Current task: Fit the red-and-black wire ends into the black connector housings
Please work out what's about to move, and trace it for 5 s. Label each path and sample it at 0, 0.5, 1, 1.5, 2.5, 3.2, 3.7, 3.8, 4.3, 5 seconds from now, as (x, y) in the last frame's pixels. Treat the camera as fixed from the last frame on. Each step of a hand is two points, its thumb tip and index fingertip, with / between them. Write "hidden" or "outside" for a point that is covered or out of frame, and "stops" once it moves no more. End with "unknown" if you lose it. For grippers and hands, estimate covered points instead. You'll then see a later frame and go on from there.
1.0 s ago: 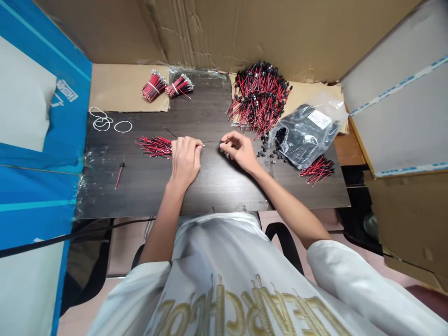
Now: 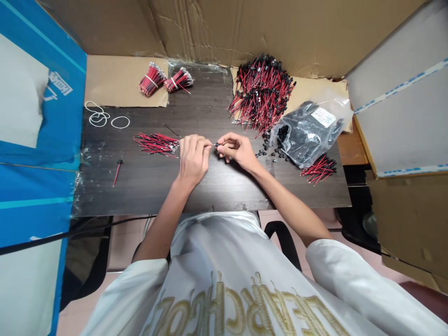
black connector housing: (217, 145) (217, 145) (216, 145) (217, 145) (217, 146) (220, 138) (288, 81) (288, 79) hidden hidden
red-and-black wire: (213, 145) (213, 145) (213, 146) (214, 145) (214, 147) (216, 141) (293, 85) (292, 82) hidden hidden
left hand: (210, 147)/(209, 146) (211, 149)/(210, 148) (211, 148)/(211, 147) (212, 148)/(212, 148) (214, 149)/(215, 151) (213, 147)/(216, 143) (211, 146)/(214, 146) (211, 146)/(214, 146) (204, 142)/(208, 144) (170, 144)/(174, 133)
right hand: (215, 149)/(219, 145) (216, 149)/(218, 144) (216, 150)/(218, 144) (216, 151)/(219, 144) (217, 149)/(219, 145) (220, 140)/(222, 136) (290, 84)/(286, 82) (287, 86)/(286, 80) (264, 151)/(256, 150) (247, 151)/(243, 150)

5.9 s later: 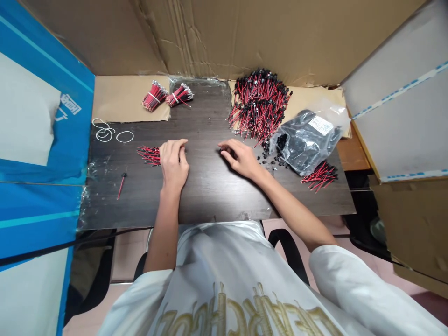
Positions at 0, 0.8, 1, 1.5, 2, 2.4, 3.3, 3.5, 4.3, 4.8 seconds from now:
black connector housing: (221, 147) (222, 146) (222, 146) (221, 146) (222, 147) (221, 147) (220, 148) (218, 150) (216, 157) (216, 158)
left hand: (183, 149)/(188, 143) (181, 153)/(188, 146) (183, 159)/(189, 148) (185, 153)/(190, 148) (160, 154)/(165, 146) (182, 159)/(184, 145) (199, 157)/(203, 150) (205, 158)/(210, 152) (208, 160)/(211, 161) (209, 160)/(211, 160)
right hand: (222, 153)/(217, 149) (223, 152)/(219, 148) (224, 152)/(220, 148) (224, 151)/(220, 148) (224, 151)/(220, 148) (223, 152)/(219, 149) (222, 154)/(218, 148) (219, 158)/(215, 149) (213, 163)/(218, 158) (213, 164)/(218, 157)

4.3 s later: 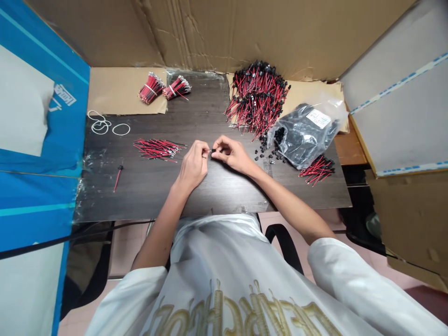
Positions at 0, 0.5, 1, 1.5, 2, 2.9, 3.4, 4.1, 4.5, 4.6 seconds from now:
left hand: (205, 153)/(207, 154) (205, 154)/(207, 153) (206, 155)/(208, 153) (206, 155)/(209, 155) (208, 155)/(209, 156) (206, 152)/(208, 150) (201, 157)/(208, 143) (200, 151)/(201, 140) (202, 152)/(204, 142) (203, 152)/(206, 143)
right hand: (209, 156)/(215, 151) (210, 157)/(215, 150) (209, 157)/(214, 151) (209, 154)/(214, 153) (208, 156)/(214, 154) (213, 153)/(214, 150) (217, 148)/(218, 145) (215, 150)/(216, 148) (210, 152)/(214, 150) (210, 152)/(213, 150)

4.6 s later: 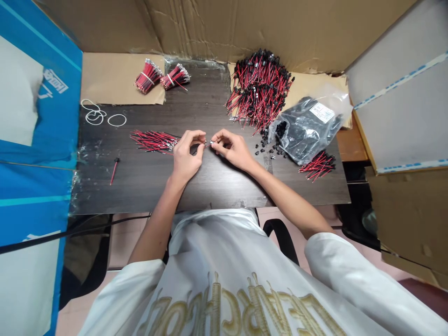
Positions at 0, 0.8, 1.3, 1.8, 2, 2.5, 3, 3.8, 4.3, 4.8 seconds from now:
left hand: (202, 146)/(206, 136) (202, 146)/(209, 139) (202, 145)/(209, 141) (207, 144)/(210, 140) (207, 146)/(210, 142) (207, 145)/(209, 147) (205, 142)/(208, 138) (209, 145)/(213, 144) stops
right hand: (209, 145)/(213, 143) (211, 145)/(214, 143) (210, 146)/(213, 144) (211, 146)/(213, 143) (211, 147)/(212, 144) (212, 149)/(212, 145) (215, 140)/(218, 139) (219, 141)/(220, 139) (217, 144)/(219, 141) (216, 146)/(217, 144)

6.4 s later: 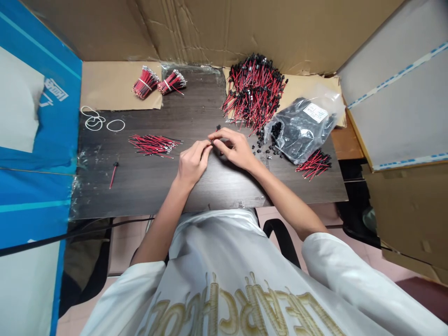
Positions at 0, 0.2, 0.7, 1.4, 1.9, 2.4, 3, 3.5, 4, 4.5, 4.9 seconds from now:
black connector housing: (218, 127) (247, 96) hidden hidden hidden hidden hidden hidden hidden hidden hidden
red-and-black wire: (213, 136) (250, 102) hidden hidden hidden hidden hidden hidden hidden hidden hidden
black connector housing: hidden hidden hidden (238, 139) (214, 149) (214, 151) stops
left hand: (210, 148)/(211, 146) (205, 145)/(208, 145) (182, 142)/(187, 138) (163, 144)/(170, 135) (180, 141)/(183, 138) (187, 142)/(190, 133) (195, 143)/(198, 139) (207, 150)/(212, 148) (211, 152)/(212, 152) stops
right hand: (214, 140)/(209, 141) (249, 103)/(242, 104) (262, 103)/(260, 101) (243, 142)/(239, 140) (217, 152)/(217, 151) (215, 154)/(218, 152) (217, 153)/(221, 151) (213, 155)/(217, 148) (210, 155)/(218, 150) (211, 154)/(220, 151) (210, 158)/(219, 153)

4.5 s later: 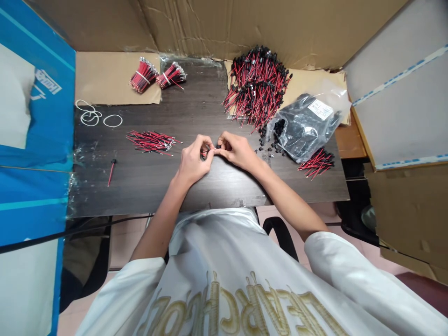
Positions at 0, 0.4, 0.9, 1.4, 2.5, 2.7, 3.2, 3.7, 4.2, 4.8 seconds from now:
black connector housing: (218, 147) (217, 149) (218, 151) (216, 149) (213, 145) (213, 145) (229, 127) (218, 138) (214, 141) (213, 141)
red-and-black wire: (209, 149) (209, 150) (210, 151) (210, 148) (209, 145) (210, 145) (218, 125) (210, 137) stops
left hand: (212, 151)/(211, 148) (214, 151)/(210, 148) (214, 153)/(210, 149) (214, 151)/(209, 145) (211, 149)/(205, 143) (211, 149)/(205, 141) (194, 144)/(192, 128) (203, 142)/(203, 134) (207, 144)/(211, 142) (207, 146)/(211, 142)
right hand: (212, 152)/(221, 148) (211, 155)/(220, 151) (212, 158)/(219, 152) (212, 154)/(218, 150) (212, 150)/(215, 148) (211, 149)/(214, 149) (226, 131)/(230, 131) (217, 142)/(220, 141) (212, 144)/(216, 143) (210, 145)/(215, 144)

